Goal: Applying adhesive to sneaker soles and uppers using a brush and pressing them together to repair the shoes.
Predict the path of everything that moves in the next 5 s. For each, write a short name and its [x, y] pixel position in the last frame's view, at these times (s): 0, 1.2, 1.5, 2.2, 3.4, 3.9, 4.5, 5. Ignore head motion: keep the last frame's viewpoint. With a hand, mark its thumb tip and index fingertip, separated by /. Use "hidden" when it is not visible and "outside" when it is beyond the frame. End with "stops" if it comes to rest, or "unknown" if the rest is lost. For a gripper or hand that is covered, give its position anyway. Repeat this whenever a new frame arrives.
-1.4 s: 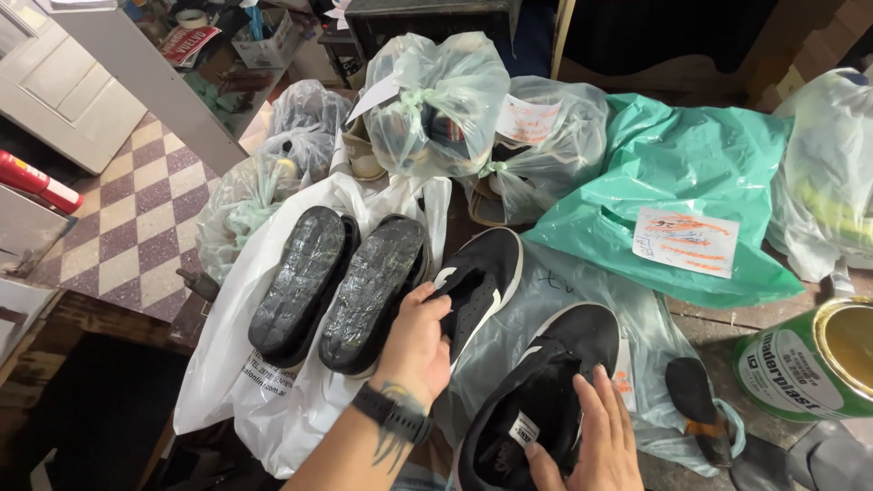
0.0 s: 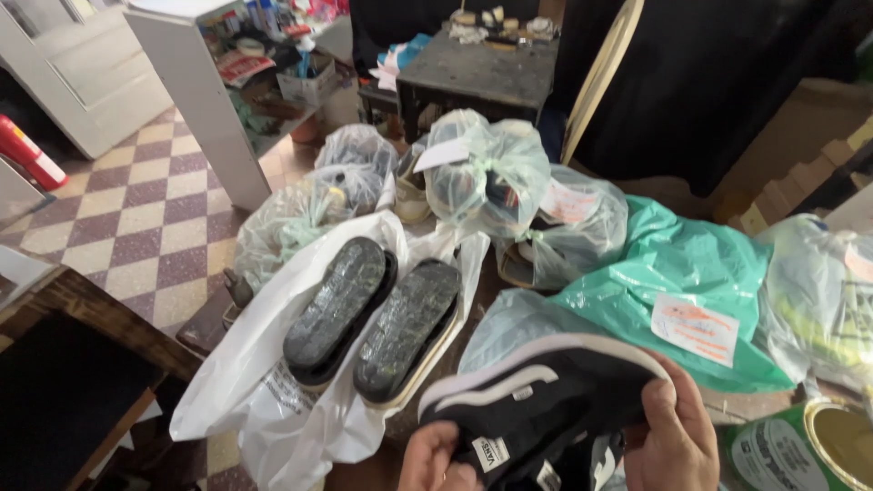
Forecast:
black sneaker with white stripe: [539, 406] [530, 419] [533, 416] [527, 424] [533, 420] stops
left hand: [467, 469]/[456, 423] [564, 424]/[535, 469] [560, 425]/[537, 448] [561, 445]/[529, 412] [541, 407]/[552, 439] [515, 390]/[559, 403] [529, 416]/[557, 430] [519, 414]/[540, 412]
right hand: [659, 377]/[646, 353] [675, 403]/[636, 371] [674, 401]/[636, 370] [676, 401]/[631, 368] [700, 398]/[623, 364] [656, 394]/[611, 366] [652, 390]/[608, 366] [643, 385]/[602, 373]

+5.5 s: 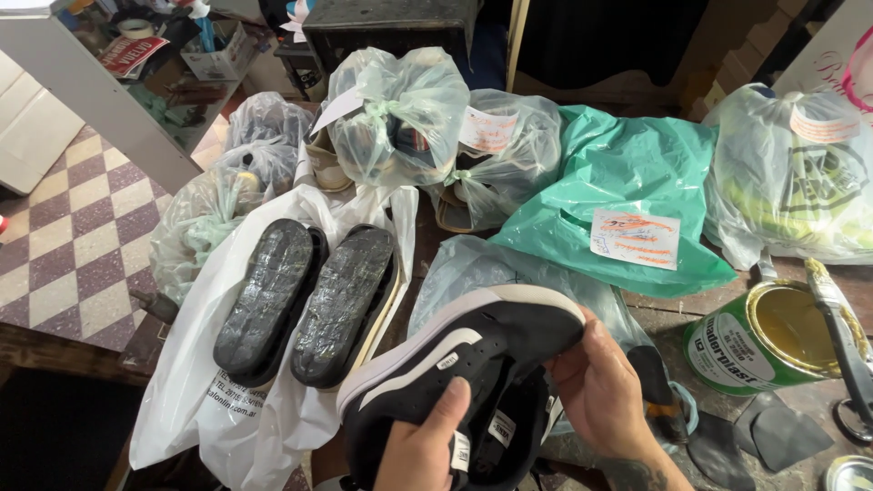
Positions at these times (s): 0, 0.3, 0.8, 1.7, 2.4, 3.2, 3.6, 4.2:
black sneaker with white stripe: [454, 368] [450, 374] [451, 382] [452, 383] [437, 361] [440, 367] [444, 373] [449, 377]
black oval repair patch: [649, 372] [649, 372] [649, 372] [649, 372] [649, 372] [647, 366] [603, 385] [557, 379]
left hand: [462, 378]/[462, 384] [480, 398]/[464, 384] [486, 405]/[469, 392] [489, 407]/[475, 397] [431, 374]/[433, 396] [442, 350]/[449, 346] [471, 378]/[459, 348] [480, 387]/[477, 351]
right hand: [593, 321]/[551, 300] [597, 321]/[543, 301] [602, 323]/[549, 304] [601, 321]/[547, 303] [563, 355]/[555, 315] [655, 362]/[671, 333] [624, 381]/[606, 318] [544, 354]/[514, 291]

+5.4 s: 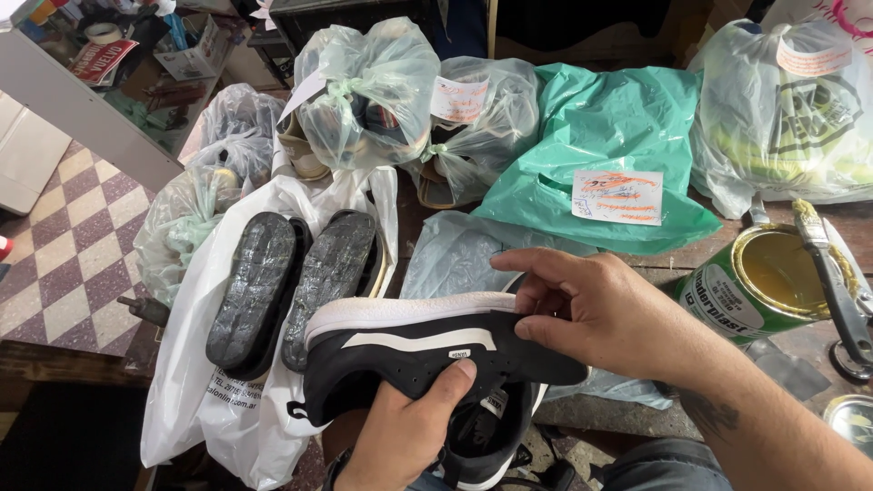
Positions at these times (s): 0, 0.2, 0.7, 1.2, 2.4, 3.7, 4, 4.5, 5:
black sneaker with white stripe: [436, 357] [435, 355] [436, 354] [437, 353] [423, 372] [422, 366] [427, 357] [442, 342] [438, 335]
black oval repair patch: [540, 349] [538, 347] [541, 307] [537, 342] [533, 351] [525, 336] [521, 331] [494, 290] [488, 286]
left hand: [467, 364]/[469, 332] [466, 360]/[469, 328] [462, 359]/[462, 326] [464, 358]/[462, 325] [475, 388]/[457, 349] [468, 384]/[450, 354] [469, 347]/[454, 323] [457, 314]/[456, 300] [458, 317]/[467, 306]
right hand: [523, 328]/[493, 263] [523, 327]/[492, 262] [544, 306]/[520, 236] [532, 325]/[504, 262] [525, 343]/[523, 276] [534, 390]/[552, 304] [545, 363]/[563, 293] [553, 303]/[557, 255] [538, 283]/[530, 254]

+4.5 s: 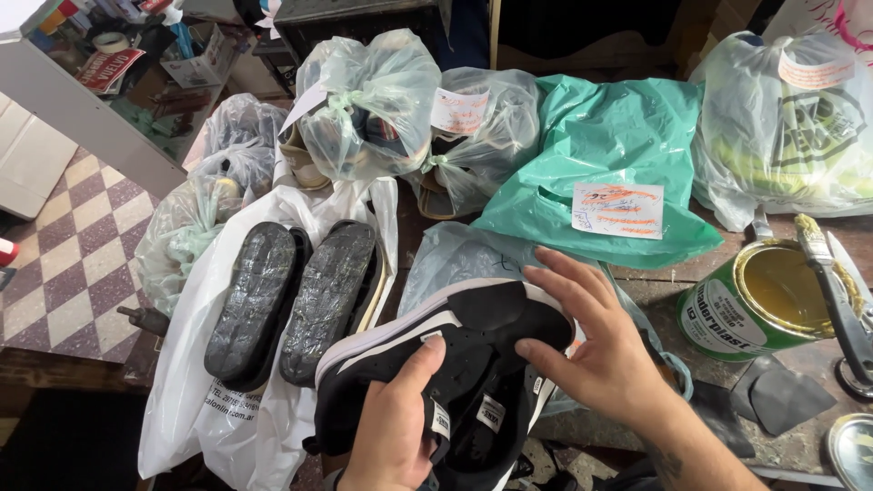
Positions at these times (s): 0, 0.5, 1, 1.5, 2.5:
black sneaker with white stripe: [436, 357] [432, 350] [451, 327] [458, 327] [424, 342]
black oval repair patch: [488, 306] [483, 301] [461, 273] [457, 273] hidden
left hand: [451, 330]/[451, 314] [452, 333]/[462, 321] [428, 336]/[444, 322] [420, 340]/[440, 328] [440, 347]/[472, 329]
right hand: [548, 319]/[552, 270] [533, 298]/[526, 268] [531, 286]/[527, 254] [504, 234]/[494, 230] [501, 306]/[466, 281]

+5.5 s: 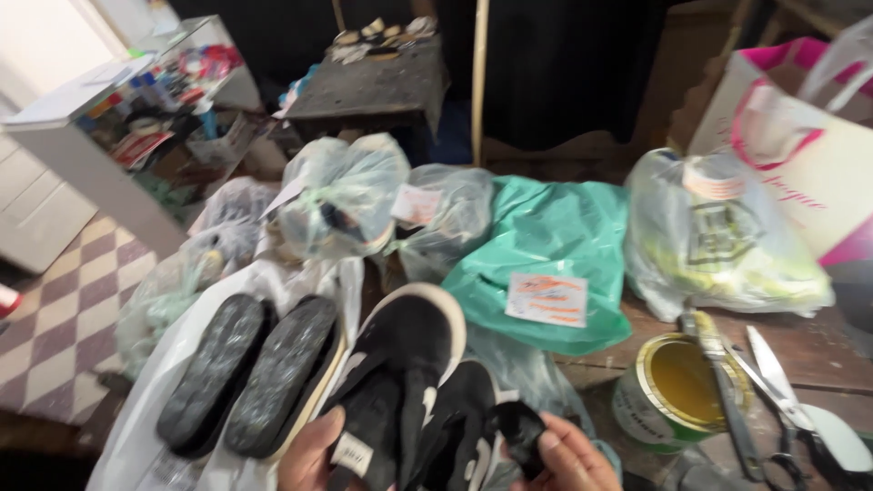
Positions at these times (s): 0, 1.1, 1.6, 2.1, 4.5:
black sneaker with white stripe: [396, 382] [374, 389] [384, 383] stops
black oval repair patch: [518, 432] [424, 371] [408, 348] [406, 358] [382, 395]
left hand: [337, 409]/[402, 404] [318, 427]/[360, 369] unknown
right hand: [544, 440]/[534, 415] [429, 400]/[427, 377] [423, 377]/[425, 361] [408, 395]/[410, 378] [419, 430]/[386, 370]

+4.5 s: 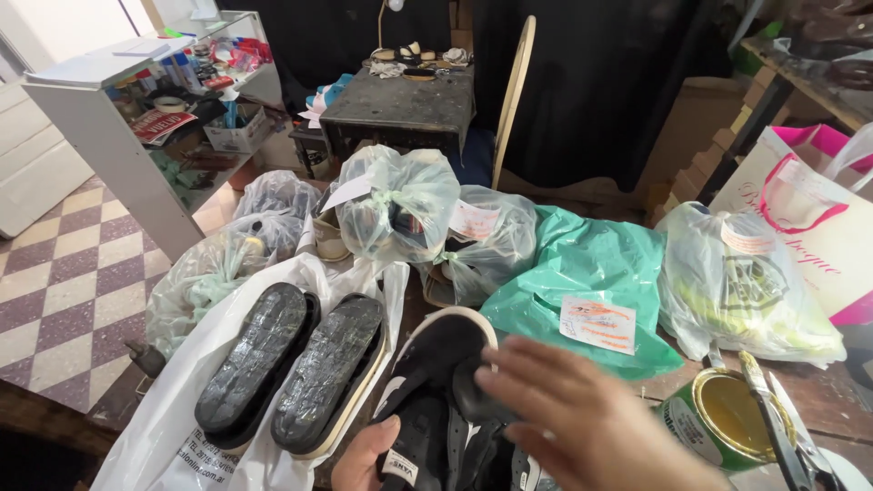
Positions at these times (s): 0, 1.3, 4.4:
black sneaker with white stripe: [430, 389] [435, 408] [405, 421]
left hand: [393, 424]/[403, 429] [398, 387]/[422, 396] [404, 386]/[418, 387]
right hand: [508, 429]/[483, 368] [496, 412]/[488, 406] [696, 474]/[687, 423]

